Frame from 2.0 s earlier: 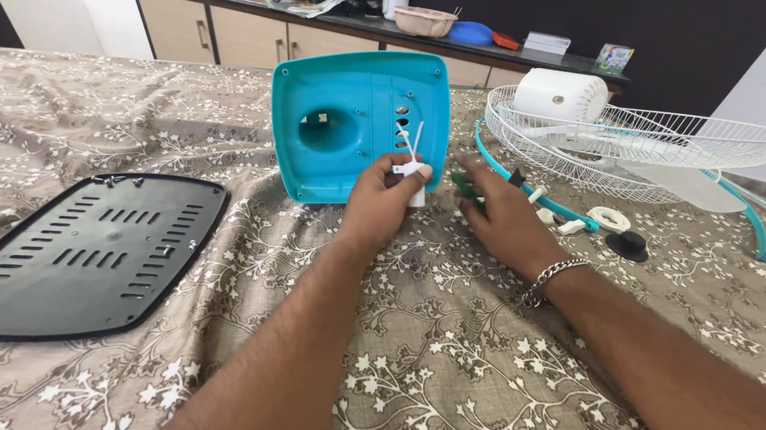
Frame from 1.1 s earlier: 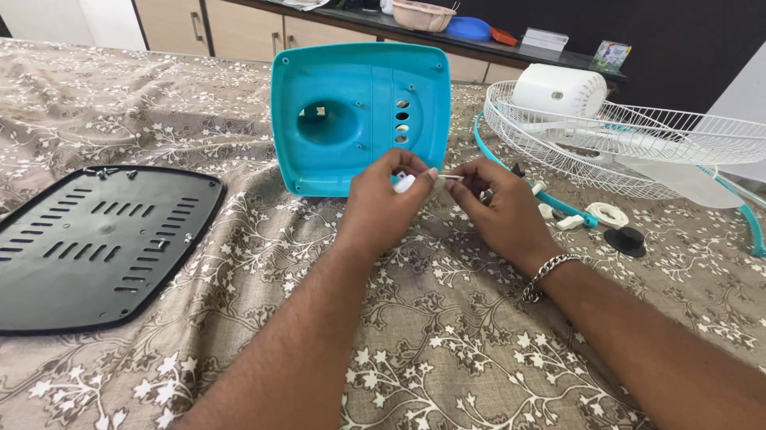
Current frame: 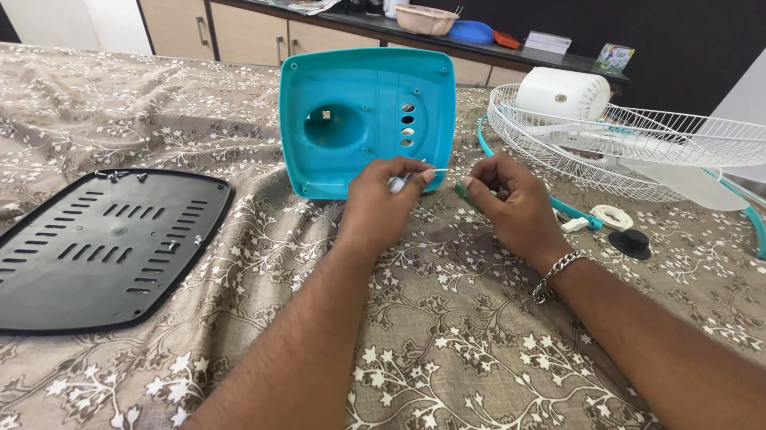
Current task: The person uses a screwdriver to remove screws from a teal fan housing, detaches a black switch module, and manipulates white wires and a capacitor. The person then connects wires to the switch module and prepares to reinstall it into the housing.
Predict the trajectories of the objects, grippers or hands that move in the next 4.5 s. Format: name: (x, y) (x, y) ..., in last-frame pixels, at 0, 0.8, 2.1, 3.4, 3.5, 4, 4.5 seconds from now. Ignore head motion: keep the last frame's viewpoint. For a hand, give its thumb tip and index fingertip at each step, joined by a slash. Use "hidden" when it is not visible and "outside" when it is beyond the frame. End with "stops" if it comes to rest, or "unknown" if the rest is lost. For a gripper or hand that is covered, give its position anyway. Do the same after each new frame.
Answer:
green-handled screwdriver: (463, 191) hidden (468, 192) (477, 170) (477, 170) (480, 171) (485, 171)
left hand: (431, 176)/(426, 170) (436, 189)/(431, 182) (417, 212)/(424, 209) (430, 227)/(434, 222) (427, 226)/(435, 222) stops
right hand: (465, 183)/(469, 181) (458, 195)/(457, 186) (464, 209)/(473, 192) (453, 199)/(451, 192) (453, 202)/(454, 194) (454, 202)/(457, 196) (458, 200)/(460, 195)

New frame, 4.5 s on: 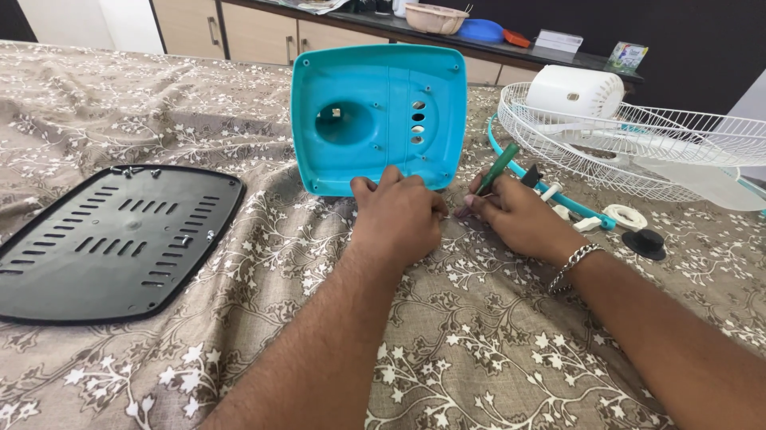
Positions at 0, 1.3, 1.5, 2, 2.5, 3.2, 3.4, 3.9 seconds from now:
green-handled screwdriver: (496, 170) (494, 169) (507, 159) (518, 147) (495, 157) (484, 169) (474, 171) (498, 159)
left hand: (433, 225)/(440, 221) (436, 224)/(439, 222) (434, 200)/(432, 180) (433, 190)/(440, 184) (436, 184)/(442, 183) (440, 197)/(440, 194) (446, 208)/(439, 205) (442, 231)/(439, 225)
right hand: (468, 198)/(470, 193) (469, 198)/(475, 192) (479, 184)/(478, 181) (506, 163)/(493, 170) (460, 196)/(469, 172) (465, 200)/(470, 187) (463, 214)/(472, 202) (479, 168)/(477, 189)

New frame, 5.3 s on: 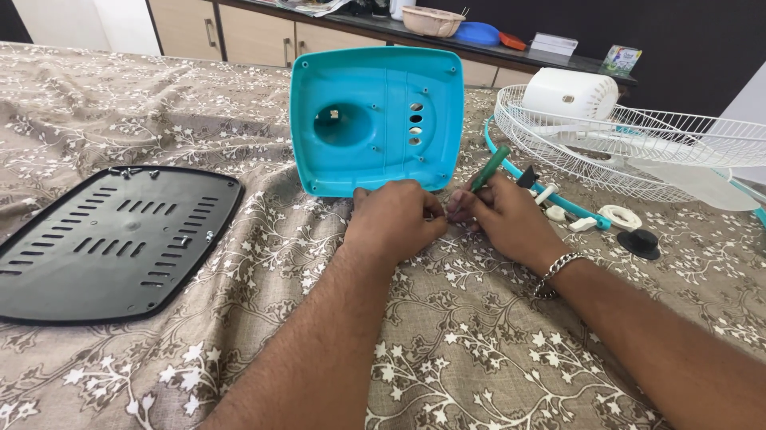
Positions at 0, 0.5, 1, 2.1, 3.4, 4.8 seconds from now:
white cylindrical capacitor with wires: hidden hidden hidden hidden (421, 218) (467, 213)
left hand: (441, 231)/(439, 223) (442, 231)/(440, 221) (440, 230)/(440, 223) (443, 230)/(439, 224) (429, 166)/(420, 162) (447, 179)/(448, 167)
right hand: (462, 196)/(464, 194) (458, 197)/(466, 194) (460, 196)/(464, 196) (463, 194)/(471, 193) (457, 193)/(465, 170) (470, 178)/(466, 154)

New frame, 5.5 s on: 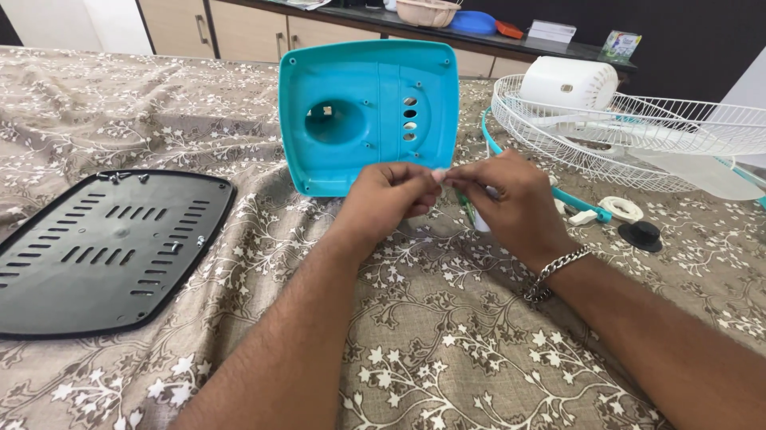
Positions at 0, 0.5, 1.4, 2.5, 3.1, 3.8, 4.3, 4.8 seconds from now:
left hand: (438, 175)/(440, 185) (440, 173)/(439, 166) (428, 179)/(428, 180) (434, 191)/(434, 198) (431, 173)/(434, 197) (432, 185)/(427, 184) (432, 181)/(432, 191) (431, 185)/(428, 201)
right hand: (459, 187)/(451, 173) (456, 175)/(450, 184) (450, 192)/(446, 190) (450, 199)/(446, 189) (454, 197)/(447, 185) (451, 188)/(445, 190) (453, 194)/(445, 180) (454, 194)/(446, 181)

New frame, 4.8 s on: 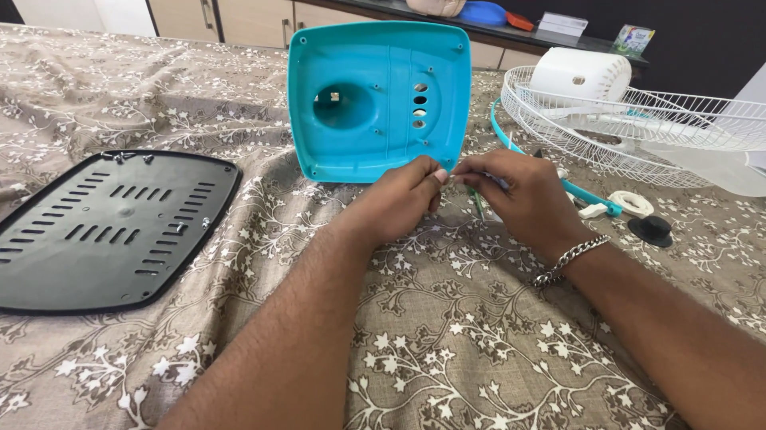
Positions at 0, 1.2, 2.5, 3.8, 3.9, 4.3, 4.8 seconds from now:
left hand: (444, 172)/(440, 189) (446, 167)/(443, 190) (443, 169)/(443, 187) (448, 167)/(443, 170) (444, 169)/(441, 167) (448, 162)/(449, 182) (452, 166)/(446, 170)

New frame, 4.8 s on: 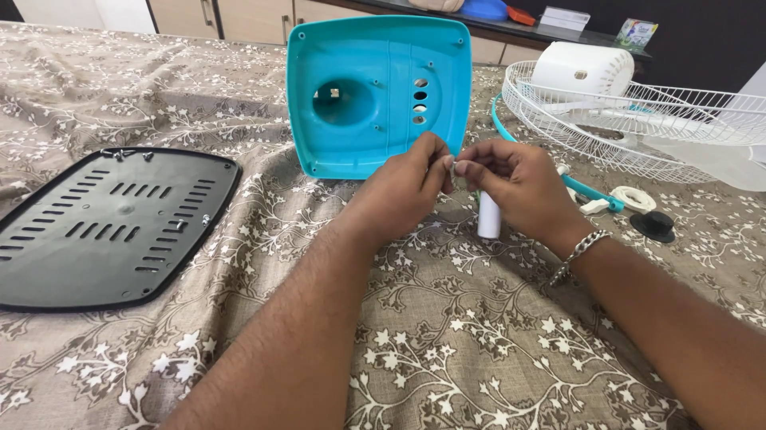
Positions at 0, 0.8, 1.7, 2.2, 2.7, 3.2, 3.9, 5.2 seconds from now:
green-handled screwdriver: (475, 197) (475, 197) (475, 197) (475, 197) (475, 197) (475, 197) hidden (466, 171)
left hand: (449, 161)/(443, 165) (442, 167)/(444, 179) (444, 170)/(442, 187) (446, 166)/(441, 169) (443, 167)/(439, 176) (440, 154)/(434, 182) (425, 140)/(433, 157) (455, 172)/(457, 175)
right hand: (463, 169)/(458, 166) (465, 177)/(461, 168) (463, 179)/(459, 165) (461, 176)/(450, 178) (459, 178)/(458, 170) (461, 179)/(458, 169) (458, 175)/(452, 173) (436, 243)/(428, 241)

